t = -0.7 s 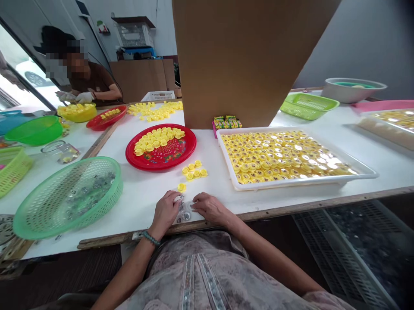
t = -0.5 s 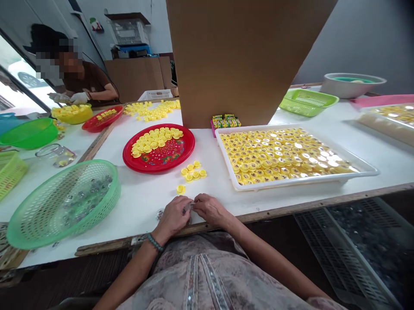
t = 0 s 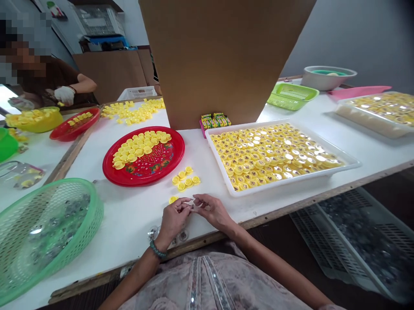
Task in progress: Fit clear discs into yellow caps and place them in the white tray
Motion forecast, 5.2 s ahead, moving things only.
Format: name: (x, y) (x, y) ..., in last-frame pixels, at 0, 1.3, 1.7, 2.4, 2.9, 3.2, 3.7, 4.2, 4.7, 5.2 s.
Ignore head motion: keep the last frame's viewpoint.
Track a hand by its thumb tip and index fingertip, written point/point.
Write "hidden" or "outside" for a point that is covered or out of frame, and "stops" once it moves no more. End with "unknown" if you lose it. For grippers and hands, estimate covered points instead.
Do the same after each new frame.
yellow cap: (173, 200) (173, 200) (173, 200) (173, 200) (173, 200) (176, 202) (192, 204) stops
clear disc: (192, 203) (182, 204) (184, 203) (187, 205) (184, 213) (195, 206) (203, 203) (198, 202) (193, 202) (193, 201)
left hand: (191, 207)/(192, 202) (183, 205)/(181, 202) (181, 203)/(182, 203) (185, 206)/(186, 205) (182, 211)/(183, 213) (173, 200)/(174, 195) (182, 205)/(188, 196) (192, 205)/(194, 201) (190, 203)/(194, 203) (189, 204)/(195, 200)
right hand: (195, 209)/(193, 199) (185, 200)/(188, 203) (187, 202)/(189, 206) (186, 209)/(185, 201) (186, 218)/(181, 213) (192, 210)/(191, 202) (200, 207)/(199, 202) (198, 206)/(194, 199) stops

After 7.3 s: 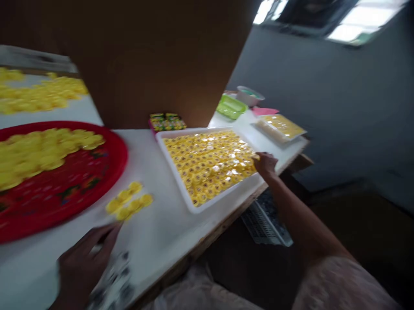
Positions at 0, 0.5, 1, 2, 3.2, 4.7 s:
yellow cap: (123, 214) (123, 214) (123, 214) (123, 214) (128, 226) (135, 233)
clear disc: hidden hidden (130, 235) (126, 241) (136, 226) (129, 233)
right hand: (253, 160)/(254, 156) (132, 266)/(113, 274) (130, 240)/(132, 234) (131, 247)/(123, 232) (134, 233)/(131, 223) (135, 234)/(133, 237)

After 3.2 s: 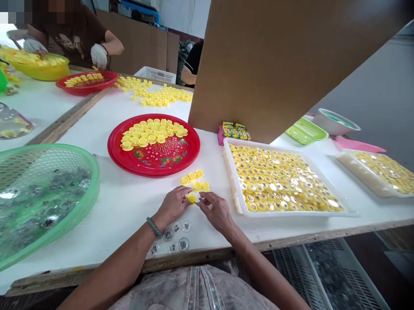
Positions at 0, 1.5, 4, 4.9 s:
yellow cap: (191, 198) (194, 206) (325, 195) hidden
clear disc: (201, 200) (193, 203) (326, 194) hidden
left hand: (190, 200)/(196, 191) (196, 201)/(193, 193) (181, 186)/(180, 183) (196, 195)/(199, 198)
right hand: (199, 204)/(198, 196) (195, 206)/(195, 207) (321, 196)/(325, 194) (202, 203)/(199, 203)

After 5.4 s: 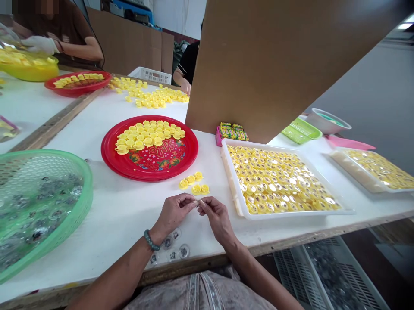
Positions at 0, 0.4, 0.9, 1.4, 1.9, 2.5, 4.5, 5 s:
yellow cap: (184, 183) (184, 183) (186, 188) (191, 198) (195, 204) (197, 209) (319, 201) hidden
clear disc: (198, 204) (197, 205) (202, 205) (201, 199) (196, 204) (196, 207) (320, 200) hidden
left hand: (198, 204)/(198, 202) (197, 201)/(198, 202) (186, 192)/(189, 183) (190, 200)/(195, 194) (194, 206)/(199, 203) (199, 202)/(199, 201) unknown
right hand: (201, 201)/(199, 204) (197, 208)/(194, 197) (199, 208)/(199, 200) (200, 203)/(198, 196) (201, 206)/(195, 204) (199, 212)/(195, 205) (317, 200)/(313, 199) (267, 195)/(264, 190)

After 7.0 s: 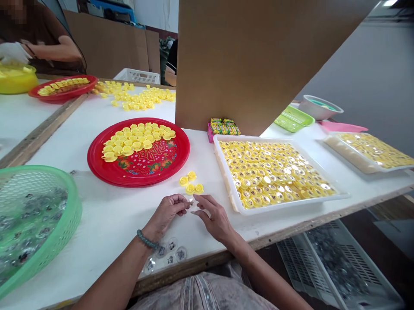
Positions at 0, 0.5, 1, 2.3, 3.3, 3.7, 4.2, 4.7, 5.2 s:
yellow cap: (190, 188) (191, 189) (184, 200) (191, 217) (302, 188) hidden hidden hidden hidden
clear disc: (192, 203) (205, 202) (204, 205) (189, 214) (305, 187) hidden hidden hidden hidden
clear disc: hidden hidden hidden hidden hidden hidden hidden (187, 230) (187, 211)
left hand: (191, 203)/(190, 206) (192, 195)/(198, 188) (191, 208)/(194, 194) (191, 211)/(189, 209) (182, 202)/(179, 201) (182, 201)/(177, 199) (179, 198)/(176, 199) (185, 204)/(184, 207) (189, 202)/(189, 204)
right hand: (197, 208)/(194, 197) (201, 208)/(203, 202) (202, 209)/(202, 201) (192, 215)/(191, 216) (305, 180)/(304, 182) (299, 176)/(300, 180) (184, 257)/(175, 249) (188, 229)/(185, 226) (189, 209)/(187, 209)

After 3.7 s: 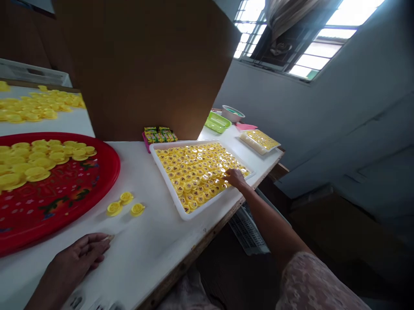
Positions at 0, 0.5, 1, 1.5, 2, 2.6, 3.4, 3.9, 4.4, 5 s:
yellow cap: (138, 209) (138, 209) (138, 209) (138, 209) (138, 209) (138, 209) (138, 209) (143, 206) (129, 233) (132, 238)
clear disc: hidden hidden (121, 274) (116, 250) (113, 250) (124, 243) (136, 236) (157, 228) (149, 230) (130, 237)
left hand: (112, 238)/(108, 237) (102, 237)/(101, 238) (112, 242)/(113, 245) (115, 238)/(120, 239) (111, 243)/(114, 233) (120, 242)/(121, 230) (132, 236)/(131, 236) (148, 206)/(139, 204) (129, 240)/(128, 220) (120, 247)/(132, 225)
right hand: (226, 168)/(228, 171) outside (123, 272)/(119, 270) (119, 245)/(116, 247) (116, 255)/(110, 247) (125, 242)/(127, 241) (134, 246)/(127, 234) (154, 234)/(151, 226) (149, 238)/(146, 229) (140, 238)/(129, 236)

